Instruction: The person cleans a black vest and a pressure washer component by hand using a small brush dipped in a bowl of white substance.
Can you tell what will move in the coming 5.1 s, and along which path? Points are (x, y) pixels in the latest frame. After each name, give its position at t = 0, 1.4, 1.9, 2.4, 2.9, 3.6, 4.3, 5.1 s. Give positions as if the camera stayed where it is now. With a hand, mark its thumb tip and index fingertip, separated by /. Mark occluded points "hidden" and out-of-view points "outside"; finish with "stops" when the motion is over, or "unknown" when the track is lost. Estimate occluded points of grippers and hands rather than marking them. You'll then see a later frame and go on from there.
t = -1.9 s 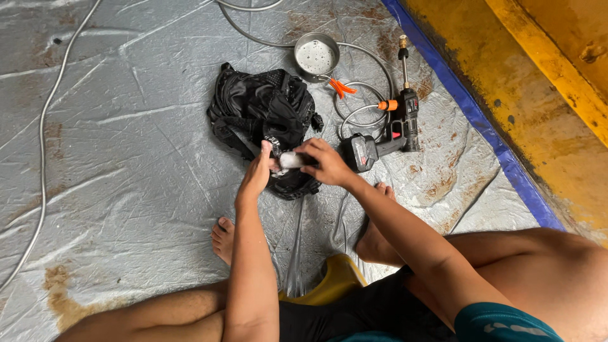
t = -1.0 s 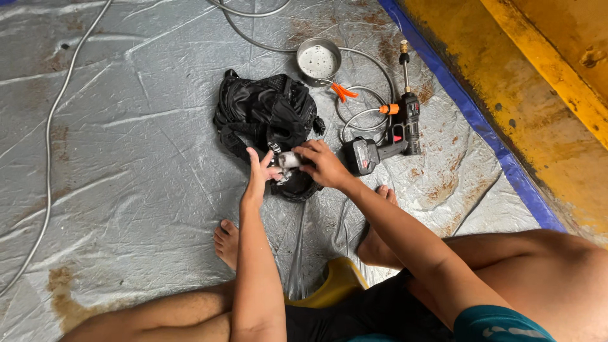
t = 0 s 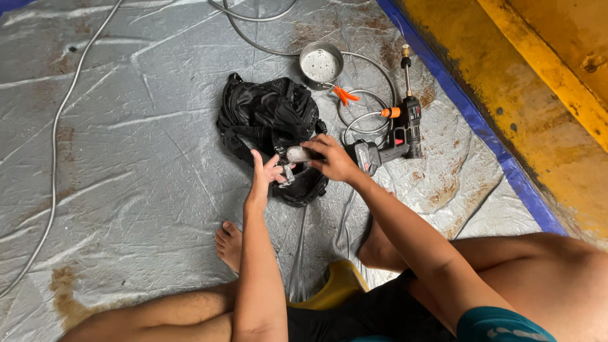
black vest with straps: (273, 129) (274, 129) (282, 126) (299, 134) (358, 121) (365, 96) (374, 87) (380, 84)
small wooden scrub brush: (304, 154) (302, 159) (331, 147) (367, 134) (402, 61) (413, 25) (420, 39) (434, 17)
left hand: (252, 154)/(281, 154) (287, 152)/(293, 155) (309, 140)/(315, 142) (355, 105)/(358, 124) outside/(382, 48) outside/(401, 40) outside/(414, 27) outside/(430, 10)
right hand: (307, 165)/(301, 146) (305, 169)/(299, 150) (331, 157)/(328, 137) (363, 146)/(370, 123) (401, 79)/(408, 52) (412, 43)/(421, 8) (422, 50)/(418, 23) (434, 32)/outside

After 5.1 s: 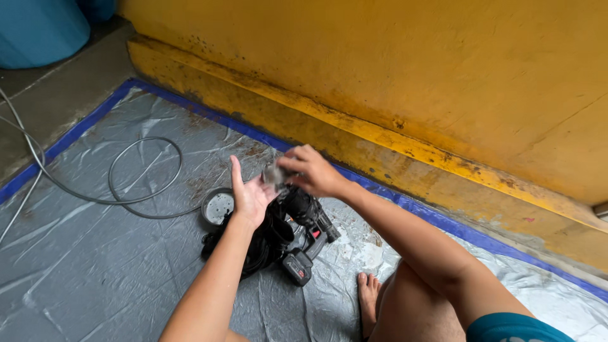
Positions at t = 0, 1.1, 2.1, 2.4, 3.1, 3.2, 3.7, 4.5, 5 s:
black vest with straps: (267, 233) (261, 231) (269, 226) (269, 228) (269, 230) (269, 229) (275, 226) (279, 231) (279, 229)
small wooden scrub brush: (278, 173) (275, 193) (282, 180) (287, 181) (293, 183) (294, 191) (302, 173) (298, 170) (300, 181)
left hand: (229, 156)/(275, 166) (266, 174)/(260, 173) (263, 169)/(259, 168) (267, 159)/(267, 167) (263, 148)/(273, 163) (266, 149)/(272, 164) (268, 146)/(279, 162) (279, 150)/(297, 168) (276, 153)/(293, 173)
right hand: (284, 181)/(275, 161) (282, 193)/(267, 185) (287, 174)/(275, 174) (292, 174)/(280, 174) (301, 176)/(289, 177) (297, 186)/(288, 186) (306, 173)/(295, 166) (307, 173)/(295, 160) (306, 187)/(294, 172)

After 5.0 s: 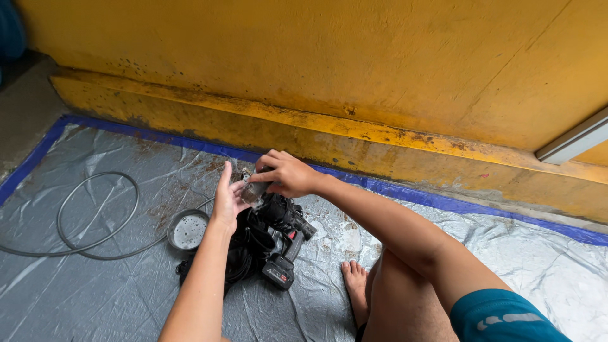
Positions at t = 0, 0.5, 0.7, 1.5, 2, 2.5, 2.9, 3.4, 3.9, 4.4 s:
black vest with straps: (247, 239) (243, 238) (240, 238) (240, 232) (240, 232) (239, 235) (237, 242) (239, 239) (236, 245) (240, 239)
small wooden scrub brush: (257, 187) (255, 185) (250, 175) (244, 173) (250, 174) (246, 179) (237, 198) (238, 192) (241, 211) (241, 191)
left hand: (225, 163)/(250, 180) (202, 160)/(247, 166) (200, 162)/(240, 171) (192, 165)/(238, 176) (237, 187)/(220, 175) (222, 176)/(223, 182) stops
right hand: (265, 192)/(248, 179) (262, 189)/(248, 176) (258, 179)/(246, 162) (254, 179)/(239, 161) (257, 184)/(247, 163) (255, 186)/(242, 167) (247, 201)/(226, 190) (249, 190)/(230, 181) (249, 205)/(228, 207) (247, 185)/(228, 184)

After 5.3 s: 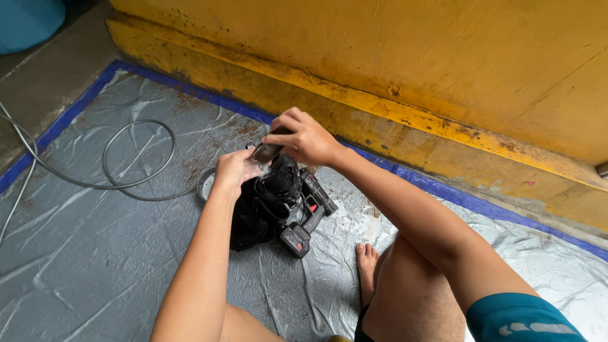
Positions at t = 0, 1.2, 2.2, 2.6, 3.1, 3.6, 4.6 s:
black vest with straps: (265, 201) (262, 204) (263, 201) (260, 203) (260, 206) (260, 200) (229, 227)
small wooden scrub brush: (271, 147) (262, 163) (268, 151) (267, 146) (265, 154) (273, 143) (233, 187)
left hand: (255, 145)/(257, 150) (244, 142)/(252, 154) (263, 168)/(255, 151) (264, 169)/(255, 156) (264, 173)/(257, 158) (244, 151)/(249, 162) (206, 171)/(208, 174)
right hand: (278, 148)/(264, 139) (268, 171)/(254, 152) (275, 156)/(264, 139) (273, 155)/(265, 135) (271, 164)/(262, 145) (278, 149)/(274, 136) (231, 193)/(232, 185)

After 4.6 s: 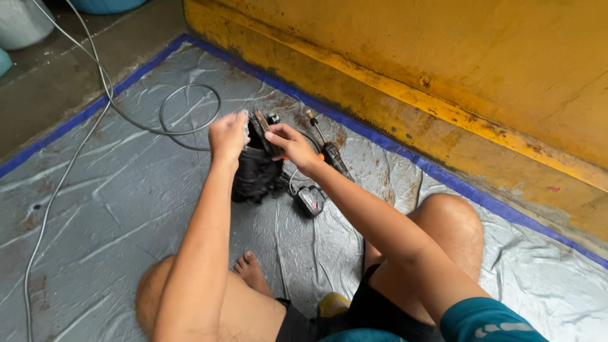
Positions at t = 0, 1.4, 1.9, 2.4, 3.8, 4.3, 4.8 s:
black vest with straps: (257, 169) (250, 202) (247, 208) (253, 219) (252, 213) (252, 204) (250, 203)
small wooden scrub brush: (266, 131) (274, 223) (273, 222) (278, 231) hidden hidden hidden
left hand: (246, 116)/(247, 120) (274, 234)/(260, 218) (263, 244)/(265, 233) (226, 221)/(227, 233) (231, 212)/(226, 201) (243, 195)/(233, 188) (239, 197)/(233, 174)
right hand: (264, 134)/(265, 131) (276, 232)/(272, 216) (276, 232)/(274, 217) (275, 240)/(283, 230) (252, 193)/(242, 187) (249, 173)/(251, 163) (255, 189)/(244, 176)

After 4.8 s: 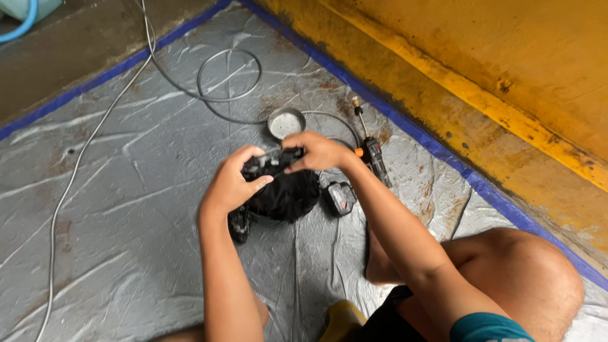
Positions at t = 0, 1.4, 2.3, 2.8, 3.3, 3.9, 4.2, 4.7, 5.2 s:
black vest with straps: (279, 188) (261, 204) (260, 204) (261, 207) (260, 210) (241, 214) (241, 211) stops
small wooden scrub brush: hidden (292, 185) (308, 187) (270, 181) (281, 203) (297, 187) (300, 170) (309, 162) (309, 162)
left hand: (269, 180)/(266, 153) (257, 206)/(245, 194) (266, 200)/(233, 191) (298, 217)/(261, 208) (269, 242)/(257, 207) (269, 199)/(269, 190) (266, 215)/(264, 204) (279, 212)/(274, 188) (277, 187)/(275, 181)
right hand: (287, 172)/(277, 156) (283, 195)/(280, 179) (309, 200)/(315, 187) (276, 192)/(273, 179) (284, 217)/(288, 200) (294, 198)/(304, 186) (292, 178)/(308, 161) (292, 175)/(292, 174) (291, 169)/(285, 161)

